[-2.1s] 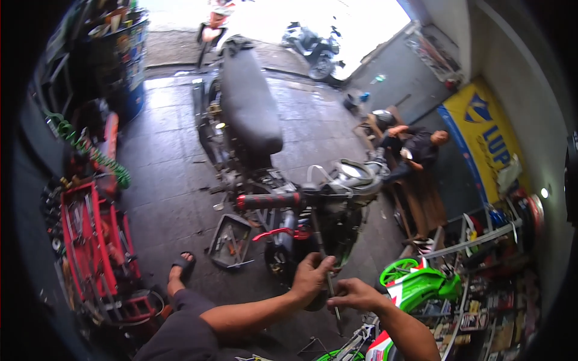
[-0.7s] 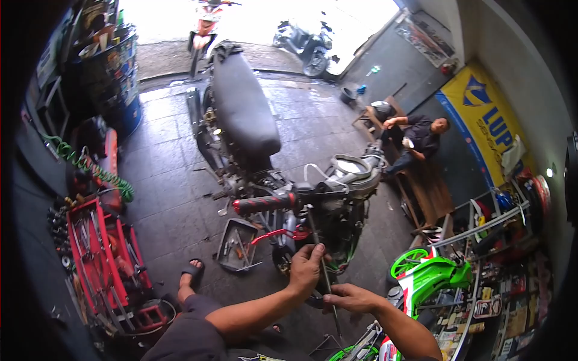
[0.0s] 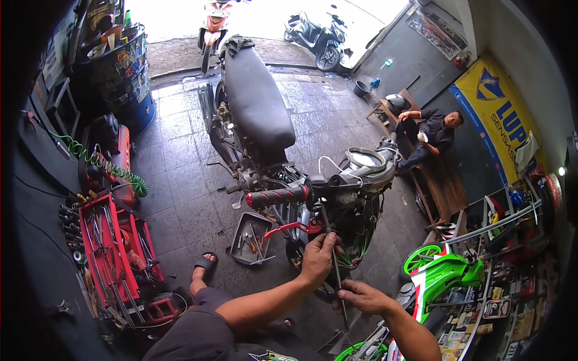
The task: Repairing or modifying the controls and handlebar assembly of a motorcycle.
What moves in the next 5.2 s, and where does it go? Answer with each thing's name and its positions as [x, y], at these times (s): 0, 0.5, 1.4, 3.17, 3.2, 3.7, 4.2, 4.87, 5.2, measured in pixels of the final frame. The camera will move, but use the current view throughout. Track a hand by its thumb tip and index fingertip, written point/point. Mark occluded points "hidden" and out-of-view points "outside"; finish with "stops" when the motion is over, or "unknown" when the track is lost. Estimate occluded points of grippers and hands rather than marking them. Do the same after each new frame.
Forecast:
T-handle socket wrench: [337, 271] [323, 281] [323, 281] [332, 278] stops
left hand: [333, 234]/[340, 241] [323, 252]/[329, 258] [318, 231]/[324, 236] [323, 243]/[329, 251] stops
right hand: [340, 292]/[335, 296] [324, 304]/[321, 306] [321, 285]/[316, 286] [330, 289]/[330, 288] [329, 288]/[330, 287] [333, 293]/[332, 293] [332, 294]/[329, 289] [329, 291]/[333, 293] [333, 291]/[331, 294]

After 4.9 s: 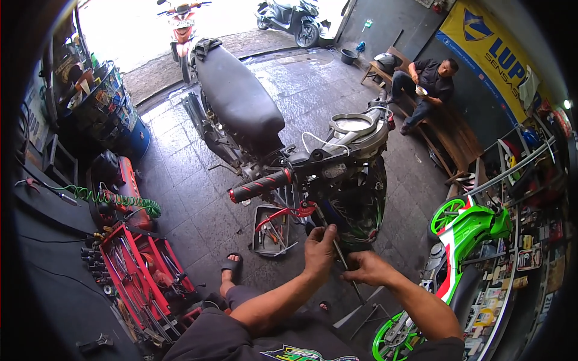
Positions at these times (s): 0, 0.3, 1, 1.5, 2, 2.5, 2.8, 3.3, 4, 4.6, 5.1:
T-handle socket wrench: [341, 256] [342, 259] [341, 258] [341, 258] [341, 260] [336, 259] [340, 266] [351, 269] [303, 272] [215, 211] [229, 226]
left hand: [328, 226]/[334, 228] [328, 227]/[336, 227] [328, 228]/[336, 230] [328, 228]/[337, 229] [324, 225]/[334, 225] [300, 208]/[311, 207] [292, 188]/[299, 181] [296, 191]/[304, 187] [304, 257]/[303, 268] [222, 196]/[223, 206] [244, 196]/[247, 198]
right hand: [343, 273]/[349, 273] [346, 273]/[345, 275] [346, 273]/[348, 275] [346, 269]/[344, 274] [344, 269]/[342, 271] [333, 272]/[335, 278] [337, 286]/[339, 291] [345, 287]/[344, 293] [342, 233]/[343, 225] [315, 190]/[318, 192] [310, 219]/[309, 213]

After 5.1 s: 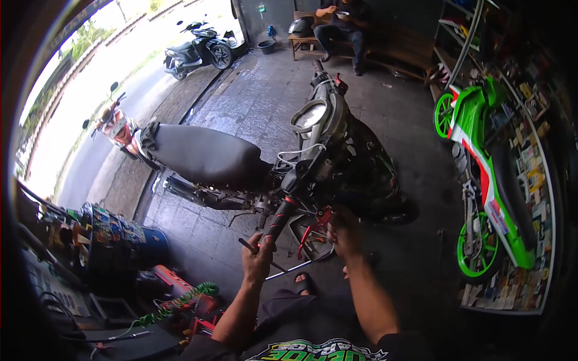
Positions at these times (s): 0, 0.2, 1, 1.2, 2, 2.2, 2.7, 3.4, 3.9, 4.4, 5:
T-handle socket wrench: [275, 267] [269, 267] [269, 269] [270, 268] [273, 268] [270, 268] [277, 254] hidden hidden [280, 252] [278, 251]
left hand: [270, 237]/[273, 236] [268, 238]/[264, 234] [266, 241]/[261, 234] [267, 241]/[260, 234] [270, 239]/[261, 233] [265, 239]/[264, 238] stops
right hand: [333, 216]/[329, 212] [316, 206]/[316, 209] [318, 214]/[317, 209] [306, 211]/[313, 206] [308, 215]/[316, 206] [305, 216]/[312, 207] [310, 215]/[313, 213] [305, 213]/[314, 207] [316, 211]/[315, 210] [307, 212]/[315, 206] [305, 207]/[313, 208]

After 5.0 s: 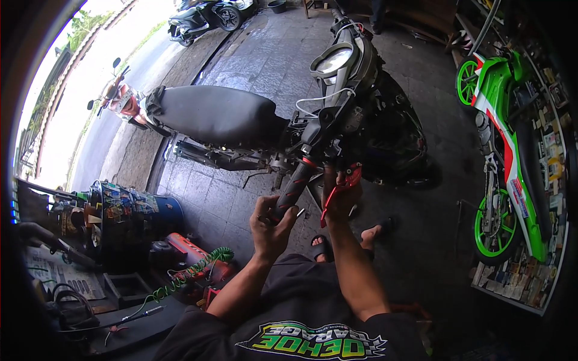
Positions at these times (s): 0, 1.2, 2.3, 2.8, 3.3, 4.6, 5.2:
T-handle socket wrench: [297, 216] [291, 229] [334, 206] [324, 202] [324, 202] hidden hidden
black and red throttle grip: [294, 188] [292, 192] [292, 192] [292, 192] [292, 192] [291, 200] [291, 204]
left hand: [293, 209]/[281, 201] [251, 220]/[266, 222] [354, 264]/[352, 266] [345, 265]/[345, 266] [283, 222]/[294, 223] [301, 173]/[311, 160] [301, 170]/[303, 157]
right hand: [328, 165]/[337, 166] [303, 231]/[302, 241] [333, 199]/[340, 200] [341, 219]/[345, 217] [332, 248]/[342, 250] [295, 199]/[300, 196] [291, 203]/[303, 200]

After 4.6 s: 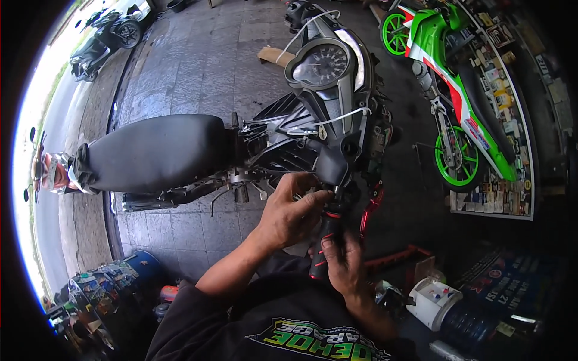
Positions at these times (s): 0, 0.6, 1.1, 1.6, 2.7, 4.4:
black and red throttle grip: [326, 244] [325, 245] [327, 246] [325, 246] [326, 238] [328, 232]
left hand: [315, 207]/[329, 194] [318, 207]/[322, 196] [320, 208]/[323, 197] [305, 186]/[301, 185] [335, 236]/[325, 217] [326, 213]/[345, 212]
right hand: [325, 238]/[323, 229] [319, 242]/[325, 231] [315, 242]/[332, 227] [317, 245]/[327, 234] [365, 214]/[366, 187] [370, 201]/[375, 181]

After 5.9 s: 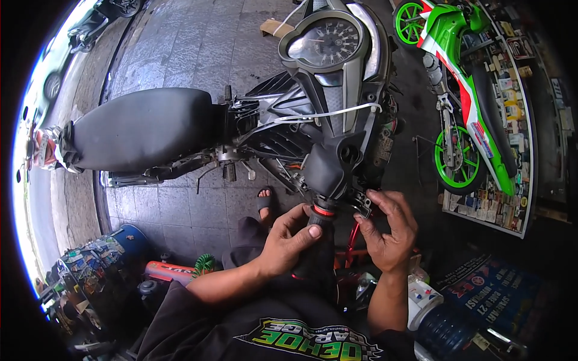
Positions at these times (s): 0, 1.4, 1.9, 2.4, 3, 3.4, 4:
red brake lever assembly: [357, 223] [354, 227] [355, 223] [348, 223] [348, 227] [346, 232] [350, 233]
left hand: [319, 227]/[324, 214] [310, 221]/[328, 214] [305, 226]/[322, 219] [325, 233]/[319, 219] [336, 239]/[323, 215] [339, 236]/[320, 212] [334, 237]/[323, 199]
right hand: [360, 215]/[371, 192] [353, 218]/[366, 198] [351, 221]/[364, 202] [349, 217]/[360, 198] [349, 217]/[360, 198] [348, 216]/[362, 197] [352, 219]/[368, 198]

